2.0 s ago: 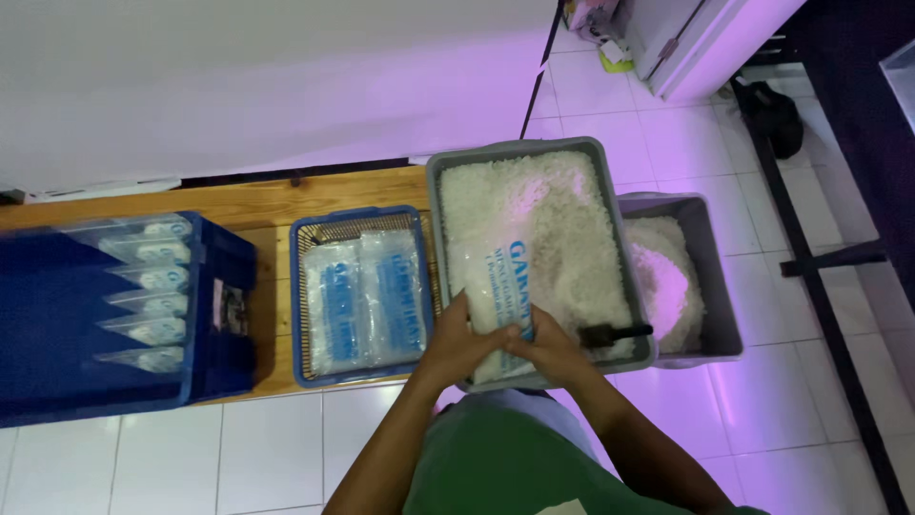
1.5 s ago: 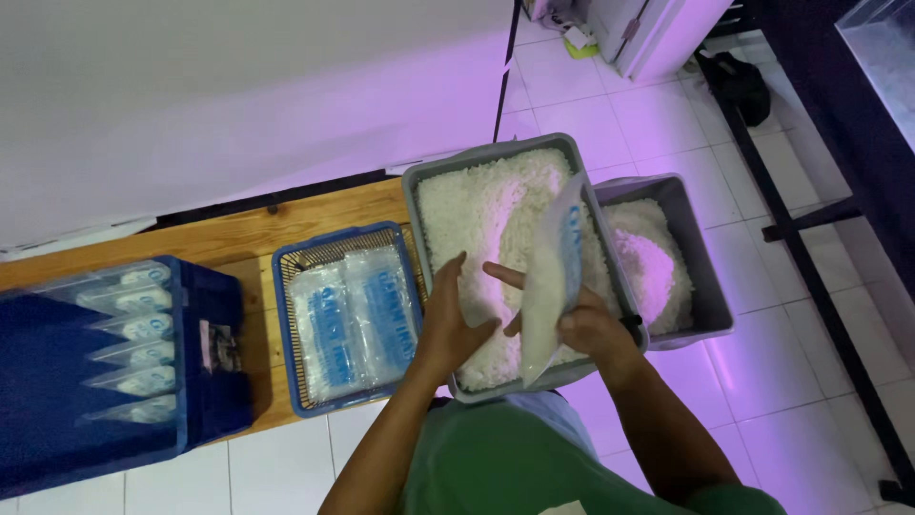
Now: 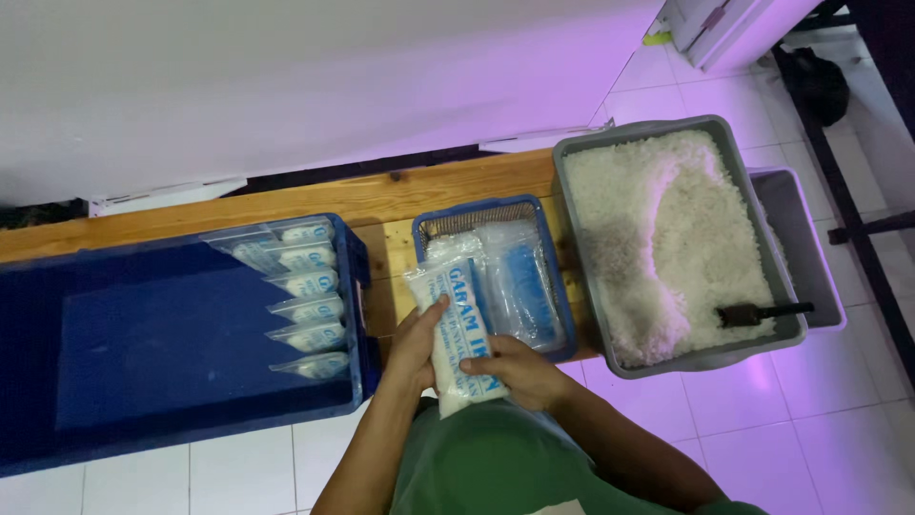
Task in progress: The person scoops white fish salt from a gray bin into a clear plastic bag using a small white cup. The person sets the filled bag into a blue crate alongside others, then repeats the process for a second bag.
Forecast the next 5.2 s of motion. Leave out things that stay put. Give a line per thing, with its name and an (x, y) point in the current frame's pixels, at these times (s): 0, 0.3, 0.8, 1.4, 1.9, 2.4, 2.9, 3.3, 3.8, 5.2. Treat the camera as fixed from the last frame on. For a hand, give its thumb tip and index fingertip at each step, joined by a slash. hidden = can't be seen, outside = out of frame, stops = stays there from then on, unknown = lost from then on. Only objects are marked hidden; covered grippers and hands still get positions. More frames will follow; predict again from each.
filled salt bag with blue print: (457, 332) (454, 333) (376, 329) (183, 319) (265, 278) (269, 275) (271, 274) (257, 276) (250, 272) (250, 272)
left hand: (449, 297)/(449, 302) (463, 328)/(446, 309) (388, 321)/(379, 304) (232, 329)/(225, 297) (293, 289)/(284, 268) (292, 286)/(278, 265) (293, 286)/(288, 260) (277, 300)/(258, 274) (328, 345)/(329, 341) (459, 324)/(457, 313)
right hand: (454, 361)/(451, 355) (455, 355)/(452, 359) (388, 385)/(384, 367) (166, 290)/(170, 278) (265, 262)/(273, 259) (277, 253)/(277, 251) (276, 252)/(279, 253) (263, 252)/(260, 241) (389, 317)/(389, 322) (463, 310)/(474, 285)

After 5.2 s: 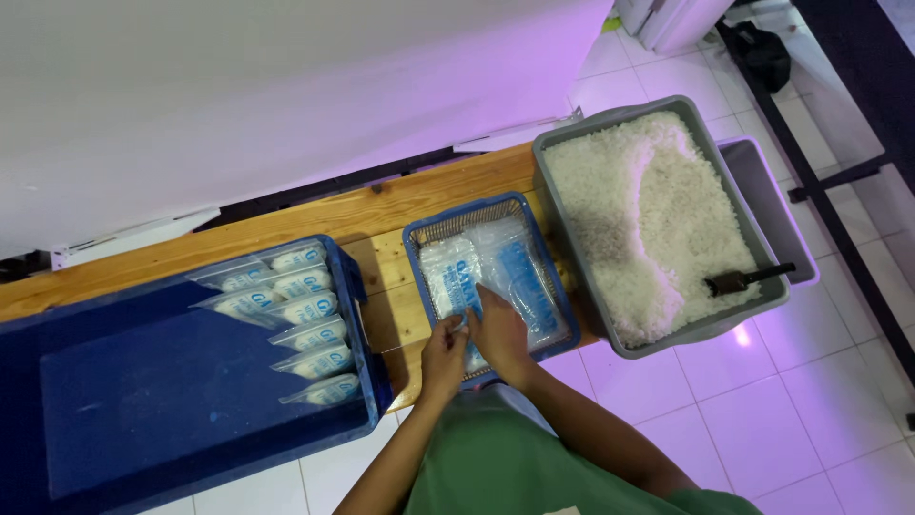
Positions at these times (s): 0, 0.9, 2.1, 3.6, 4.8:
clear plastic bag with blue print: (460, 286) (511, 285) (656, 286) (695, 287) (739, 247)
black scoop: (742, 279) (742, 279) (742, 279) (690, 122) (751, 184)
left hand: (466, 327)/(462, 317) (549, 290)/(472, 247) (702, 310)/(711, 254) (725, 288)/(682, 250) (768, 251)/(725, 216)
right hand: (469, 312)/(476, 286) (517, 330)/(520, 320) (713, 309)/(716, 276) (716, 114)/(723, 109) (787, 141)/(794, 166)

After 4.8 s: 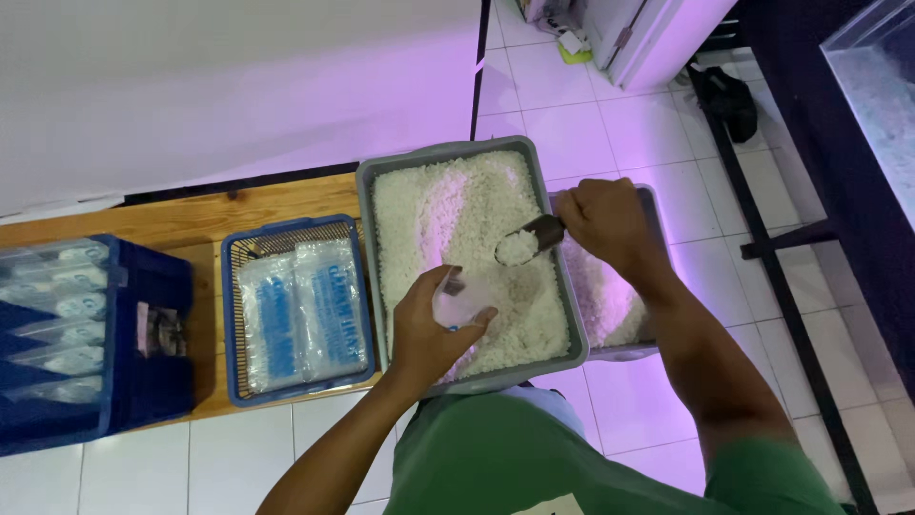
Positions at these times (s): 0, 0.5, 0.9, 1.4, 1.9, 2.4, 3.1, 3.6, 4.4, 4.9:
clear plastic bag with blue print: (460, 303) (461, 292) (425, 312) (399, 327) (426, 317) (469, 299) (459, 295) stops
black scoop: (532, 239) (471, 282) (490, 261) (525, 257) (516, 277) (497, 270) (521, 213) (495, 270) (467, 287) (527, 293)
left hand: (488, 311)/(453, 269) (494, 310)/(458, 263) (463, 321)/(421, 279) (436, 330)/(391, 289) (460, 323)/(416, 283) (495, 311)/(455, 265) (486, 307)/(443, 264) stops
right hand: (561, 199)/(582, 225) (477, 260)/(499, 268) (532, 209)/(545, 226) (542, 225)/(545, 237) (540, 248)/(552, 265) (523, 222)/(540, 241) (540, 184)/(546, 200) (509, 246)/(524, 255) (482, 259)/(497, 275) (544, 285)/(566, 300)

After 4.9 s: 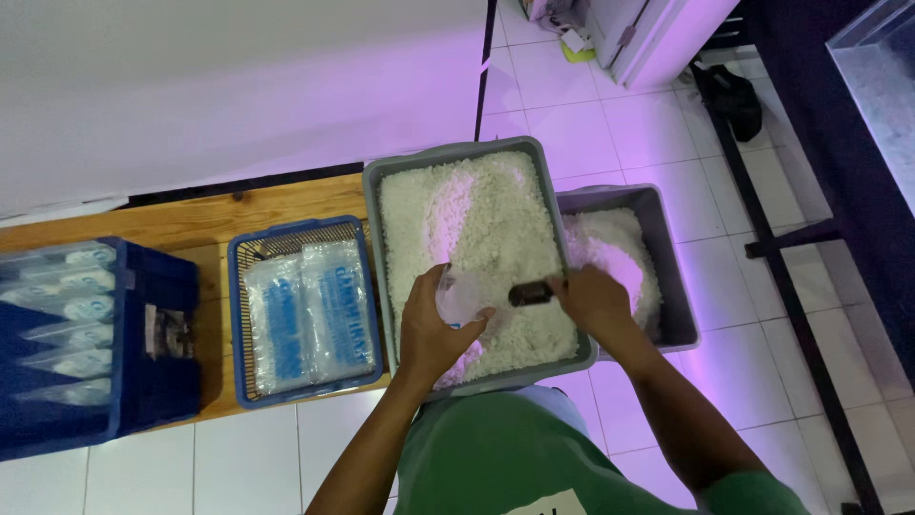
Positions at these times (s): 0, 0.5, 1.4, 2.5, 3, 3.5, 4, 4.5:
black scoop: (532, 293) (513, 316) (536, 267) (518, 210) (501, 281) (534, 251) (491, 284) (525, 224)
right hand: (549, 285)/(571, 301) (529, 333)/(543, 335) (577, 274)/(580, 260) (542, 221)/(540, 205) (522, 275)/(522, 278) (575, 245)/(575, 240) (527, 280)/(520, 267) (546, 230)/(547, 219)

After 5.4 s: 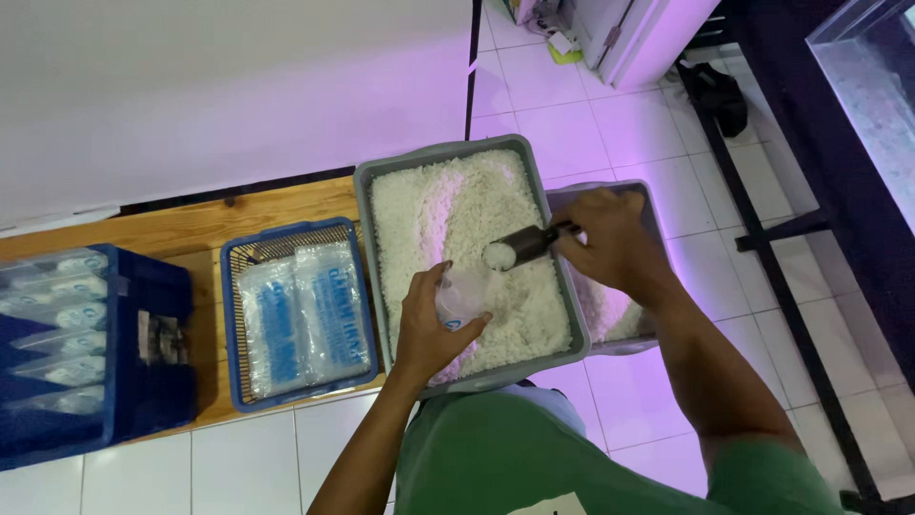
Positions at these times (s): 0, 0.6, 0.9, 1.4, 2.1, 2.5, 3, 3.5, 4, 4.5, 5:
black scoop: (520, 248) (502, 264) (535, 273) (494, 288) (494, 276) (497, 265) (490, 204) (502, 273) (501, 265) (508, 266) (494, 292)
right hand: (556, 241)/(565, 235) (541, 263)/(540, 248) (553, 274)/(564, 261) (513, 288)/(513, 285) (529, 271)/(526, 256) (539, 263)/(530, 248) (509, 211)/(510, 198) (522, 270)/(521, 262) (537, 262)/(532, 246) (551, 268)/(545, 250) (510, 305)/(513, 294)

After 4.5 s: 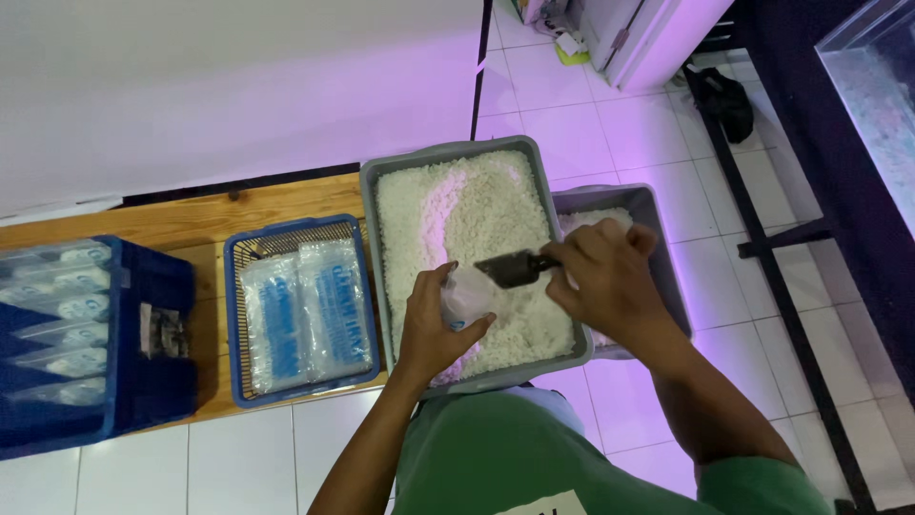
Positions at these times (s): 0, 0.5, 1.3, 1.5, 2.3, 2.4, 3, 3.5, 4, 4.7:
clear plastic bag with blue print: (467, 298) (462, 296) (468, 299) (467, 300) (467, 297) (467, 295) (466, 296) (468, 300) (468, 301) (440, 323)
black scoop: (513, 267) (496, 292) (534, 249) (498, 275) (516, 239) (501, 258) (512, 271) (498, 279) (511, 275) (538, 302)
left hand: (491, 317)/(454, 264) (491, 319)/(452, 264) (494, 318)/(457, 265) (495, 318)/(459, 265) (492, 316)/(456, 263) (491, 317)/(455, 262) (492, 317)/(458, 263) (493, 318)/(459, 265) (488, 317)/(457, 269) (477, 331)/(428, 290)
right hand: (557, 271)/(552, 253) (512, 306)/(516, 295) (576, 246)/(569, 236) (533, 273)/(529, 255) (537, 237)/(540, 231) (519, 258)/(523, 250) (539, 267)/(537, 261) (526, 277)/(532, 266) (547, 275)/(548, 269) (473, 360)/(480, 288)

